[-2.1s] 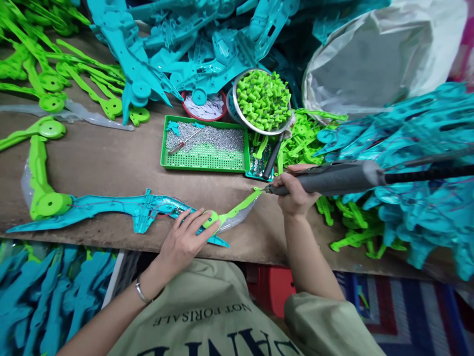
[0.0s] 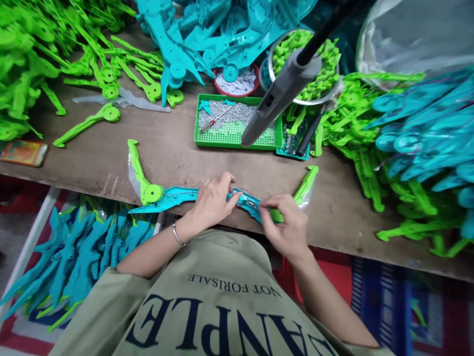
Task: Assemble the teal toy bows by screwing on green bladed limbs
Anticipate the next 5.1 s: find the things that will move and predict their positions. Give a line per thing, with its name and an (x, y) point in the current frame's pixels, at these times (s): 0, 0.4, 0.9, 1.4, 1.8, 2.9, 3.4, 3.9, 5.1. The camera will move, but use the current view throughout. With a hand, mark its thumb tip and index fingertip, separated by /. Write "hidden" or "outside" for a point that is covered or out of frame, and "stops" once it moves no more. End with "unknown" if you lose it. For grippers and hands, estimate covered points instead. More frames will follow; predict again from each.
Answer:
teal bow cover half: hidden hidden hidden hidden hidden (146, 14) hidden hidden (195, 131)
small green peg: hidden hidden hidden hidden hidden hidden hidden (344, 140) (227, 207)
left hand: (239, 193)/(234, 184) (230, 189)/(232, 180) (230, 195)/(239, 196) (225, 198)/(231, 199) (222, 196)/(225, 198) (171, 18)/(150, 9) unknown
right hand: (262, 205)/(259, 204) (240, 207)/(239, 210) (240, 220)/(231, 213) (240, 218)/(230, 211) (243, 200)/(234, 199) (301, 87)/(292, 85) (320, 78)/(317, 72) (325, 145)/(333, 138) (232, 205)/(229, 210)

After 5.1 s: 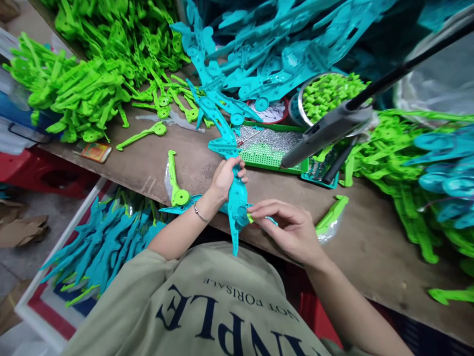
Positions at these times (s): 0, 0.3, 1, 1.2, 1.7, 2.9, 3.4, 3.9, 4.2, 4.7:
teal bow cover half: (228, 148) (227, 147) (227, 147) (223, 147) (217, 182) (222, 234) (226, 234) (234, 233) (237, 214) (246, 197)
small green peg: (250, 218) (246, 215) (236, 217) (212, 223) (163, 243) (137, 278) (141, 281) (147, 272) (151, 221) (184, 170)
small green peg: hidden hidden hidden hidden hidden (285, 197) (290, 197) (294, 198) (312, 198) (319, 192)
left hand: (246, 154)/(237, 161) (244, 159)/(236, 162) (245, 157)/(237, 161) (238, 165)/(233, 159) (228, 187)/(231, 187) (233, 250)/(238, 218) (236, 250)/(244, 221) (239, 247)/(251, 219) (247, 232)/(262, 215) (212, 141)/(223, 167)
right hand: (254, 216)/(251, 220) (248, 217)/(251, 217) (242, 217)/(239, 219) (279, 190)/(271, 186) (337, 104)/(334, 97) (291, 199)/(287, 201) (295, 201)/(292, 203) (300, 202)/(299, 203) (334, 191)/(322, 185) (317, 185)/(308, 185)

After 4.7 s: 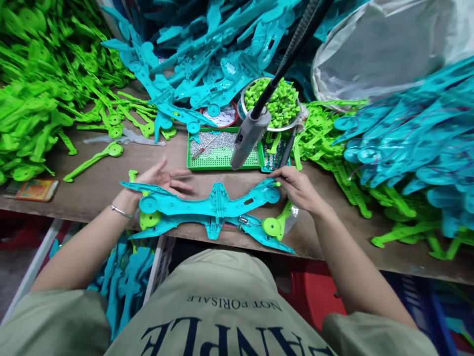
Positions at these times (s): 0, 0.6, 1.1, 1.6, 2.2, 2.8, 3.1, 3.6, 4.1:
teal bow cover half: (218, 204) (216, 190) stops
small green peg: (146, 193) (163, 167) stops
left hand: (171, 156)/(191, 178) (153, 165)/(148, 155) (214, 218)/(228, 214) (218, 215)/(222, 215) (219, 221)/(221, 221) (219, 221)/(225, 223) (221, 227)/(223, 228) (219, 222)/(225, 222) (227, 224)/(222, 226)
right hand: (275, 178)/(268, 180) (273, 180)/(265, 178) (242, 231)/(242, 224) (232, 220)/(233, 209) (234, 213)/(229, 209) (233, 217)/(228, 215) (234, 216)/(231, 214) (234, 219)/(230, 205) (226, 220)/(229, 206)

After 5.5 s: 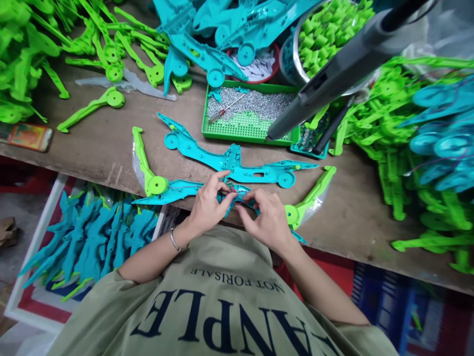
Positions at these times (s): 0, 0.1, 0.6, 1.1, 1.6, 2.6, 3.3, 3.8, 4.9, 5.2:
left hand: (232, 193)/(231, 173) (232, 193)/(230, 172) (231, 196)/(232, 175) (234, 197)/(243, 181) (236, 197)/(240, 180) (232, 216)/(237, 198) (222, 217)/(237, 199) (222, 218)/(237, 202) (228, 214)/(240, 196) (229, 213)/(240, 197)
right hand: (240, 204)/(243, 203) (241, 202)/(243, 200) (242, 189)/(238, 190) (241, 193)/(235, 196) (249, 204)/(241, 196) (244, 191)/(234, 187) (239, 188)/(236, 189) (241, 184)/(237, 185) (262, 186)/(259, 185) (268, 211)/(261, 206)

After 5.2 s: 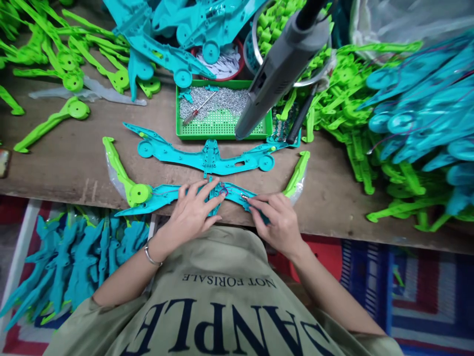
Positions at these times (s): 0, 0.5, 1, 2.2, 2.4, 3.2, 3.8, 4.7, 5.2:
teal bow cover half: (210, 159) (210, 159) (210, 159) (210, 159) (210, 159) (210, 163) (220, 164) (219, 150) (215, 151)
small green peg: (141, 134) (141, 134) (141, 134) (141, 134) (141, 134) (139, 142) (112, 133) hidden hidden
right hand: (253, 207)/(245, 202) (253, 209)/(246, 206) (255, 209)/(250, 210) (245, 205)/(242, 212) (247, 210)/(239, 210) (242, 172)/(225, 160) (262, 178)/(259, 165) (233, 158)/(249, 147) (197, 196)/(193, 193)

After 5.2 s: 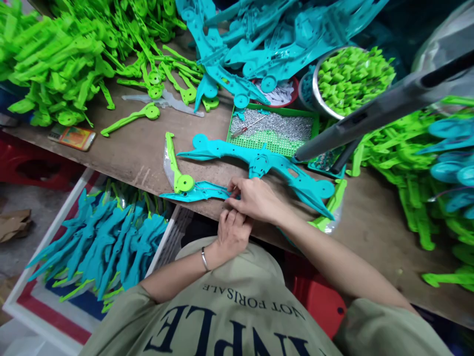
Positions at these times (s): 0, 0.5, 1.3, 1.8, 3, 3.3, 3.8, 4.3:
left hand: (246, 222)/(252, 214) (245, 222)/(252, 215) (244, 221)/(252, 216) (246, 222)/(253, 215) (247, 221)/(256, 213) (246, 222)/(253, 212) (247, 220)/(255, 211) (243, 216)/(257, 204)
right hand: (232, 199)/(228, 196) (237, 197)/(232, 195) (243, 205)/(240, 204) (244, 205)/(242, 205) (235, 193)/(230, 192) (229, 195)/(227, 193) (241, 183)/(235, 180) (282, 181)/(281, 160)

